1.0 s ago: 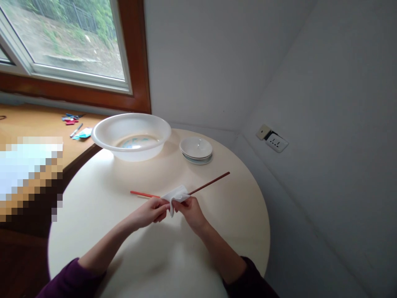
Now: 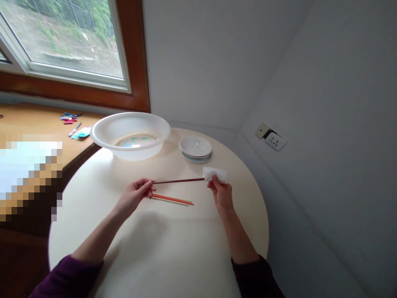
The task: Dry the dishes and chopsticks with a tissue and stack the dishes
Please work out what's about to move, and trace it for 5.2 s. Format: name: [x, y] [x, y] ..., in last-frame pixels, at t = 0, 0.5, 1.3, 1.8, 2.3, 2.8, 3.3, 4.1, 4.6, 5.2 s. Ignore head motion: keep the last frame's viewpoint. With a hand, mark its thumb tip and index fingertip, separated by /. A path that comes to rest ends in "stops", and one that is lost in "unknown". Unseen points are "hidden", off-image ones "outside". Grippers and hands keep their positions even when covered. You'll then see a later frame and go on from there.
white tissue: [215, 175] [204, 183] [204, 181] [211, 183] [197, 199] [210, 190] [241, 171] [203, 183] [205, 183] [197, 191]
dark brown chopstick: [177, 180] [163, 183] [163, 184] [159, 179] [176, 191] [190, 184] [241, 162] [201, 181] stops
left hand: [153, 182]/[154, 185] [150, 180]/[154, 180] [153, 183]/[158, 183] [148, 181]/[151, 178] [162, 194]/[168, 190] [160, 191]/[166, 189] [158, 185]/[157, 189] [139, 175]/[138, 180] [143, 189]/[146, 191] [146, 192]/[147, 196]
right hand: [212, 175]/[212, 179] [204, 182]/[204, 184] [203, 181]/[200, 185] [208, 181]/[208, 179] [190, 189]/[185, 189] [206, 178]/[204, 181] [229, 166]/[226, 172] [206, 183]/[198, 180] [206, 182]/[198, 178] [195, 189]/[190, 190]

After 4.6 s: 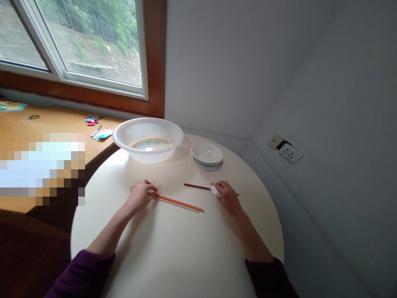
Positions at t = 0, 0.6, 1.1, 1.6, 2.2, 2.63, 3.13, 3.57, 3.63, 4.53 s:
white tissue: [215, 190] [208, 198] [202, 203] [204, 199] [221, 190] [211, 201] [191, 213] [183, 208] [184, 207] [193, 202]
light wooden chopstick: hidden hidden [171, 198] [175, 198] [185, 190] [193, 186] [200, 192] [190, 178] [190, 178] [199, 193]
left hand: [155, 192]/[157, 194] [158, 195]/[159, 199] [158, 195]/[159, 198] [161, 197]/[160, 200] [170, 192]/[170, 197] [184, 197]/[181, 208] [188, 202]/[189, 206] [181, 195]/[182, 202] [180, 195]/[182, 202] [190, 204]/[183, 216]
right hand: [217, 190]/[209, 185] [205, 196]/[201, 197] [201, 204]/[200, 207] [209, 204]/[201, 200] [214, 187]/[213, 187] [219, 186]/[211, 183] [190, 197]/[188, 196] [187, 203]/[189, 201] [189, 203]/[190, 200] [198, 193]/[195, 192]

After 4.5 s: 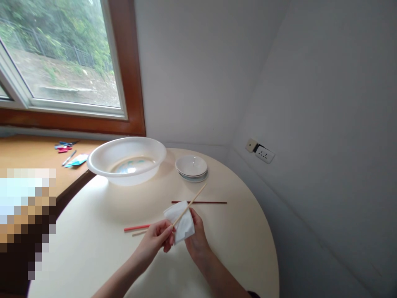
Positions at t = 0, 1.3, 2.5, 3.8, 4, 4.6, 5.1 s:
white tissue: [181, 221] [207, 199] [179, 228] [178, 220] [192, 210] [212, 199] [179, 232]
light wooden chopstick: [186, 210] [177, 207] [152, 214] [178, 219] [176, 223] [175, 225] [161, 219]
left hand: [177, 225]/[172, 240] [164, 212]/[160, 226] [152, 208]/[154, 212] [178, 228]/[170, 242] [176, 229]/[172, 240] [174, 230]/[173, 241] [172, 229]/[171, 233]
right hand: [184, 210]/[182, 210] [207, 199]/[205, 197] [176, 226]/[175, 233] [176, 216]/[174, 221] [189, 207]/[187, 210] [210, 200]/[207, 200] [172, 234]/[178, 239]

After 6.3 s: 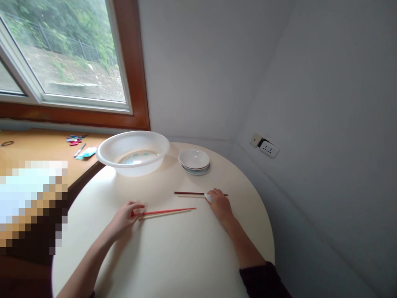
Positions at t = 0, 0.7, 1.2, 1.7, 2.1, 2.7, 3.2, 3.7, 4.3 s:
white tissue: [208, 198] [219, 194] [197, 204] [177, 214] [202, 196] [187, 225] [184, 226] [175, 219] [199, 205]
red chopstick: [165, 212] [162, 211] [177, 200] [189, 207] [184, 213] [140, 214] [144, 194] [186, 215] [172, 223]
left hand: [144, 211]/[146, 209] [139, 213]/[141, 216] [157, 218]/[156, 227] [172, 226]/[168, 237] [160, 228]/[151, 241] [133, 213]/[137, 210] [155, 210]/[156, 218] [168, 234]/[175, 244] [142, 239]/[141, 250]
right hand: [208, 198]/[207, 197] [221, 194]/[218, 184] [199, 207]/[198, 203] [175, 229]/[175, 226] [197, 201]/[198, 208] [188, 236]/[183, 239] [181, 237]/[177, 239] [169, 230]/[176, 241] [195, 210]/[195, 216]

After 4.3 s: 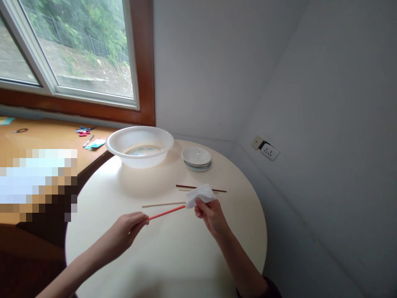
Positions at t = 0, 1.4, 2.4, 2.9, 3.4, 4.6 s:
white tissue: [200, 195] [180, 208] [198, 183] [204, 174] [208, 194] [192, 200]
red chopstick: [174, 209] [183, 197] [199, 183] [199, 188] stops
light wooden chopstick: [166, 204] [166, 204] [166, 204] [166, 204] [166, 208] [189, 201]
left hand: [147, 221]/[145, 231] [177, 231]/[178, 239] [160, 210]/[161, 218] [151, 209]/[153, 203] [143, 209]/[145, 212] [167, 213]/[162, 222]
right hand: [195, 199]/[195, 205] [180, 210]/[178, 216] [197, 183]/[198, 185] [203, 178]/[204, 181] [209, 200]/[205, 194] [184, 201]/[182, 202]

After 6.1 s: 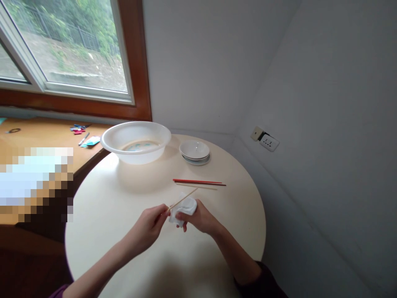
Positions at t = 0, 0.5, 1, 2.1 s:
white tissue: [184, 210] [178, 212] [194, 196] [192, 202]
light wooden chopstick: [174, 205] [182, 208] [170, 215] [193, 192]
left hand: [170, 210]/[169, 223] [167, 218]/[169, 230] [162, 224]/[154, 237] [174, 216]/[174, 223]
right hand: [174, 216]/[170, 213] [169, 213]/[168, 216] [185, 194]/[184, 200] [196, 198]/[192, 205]

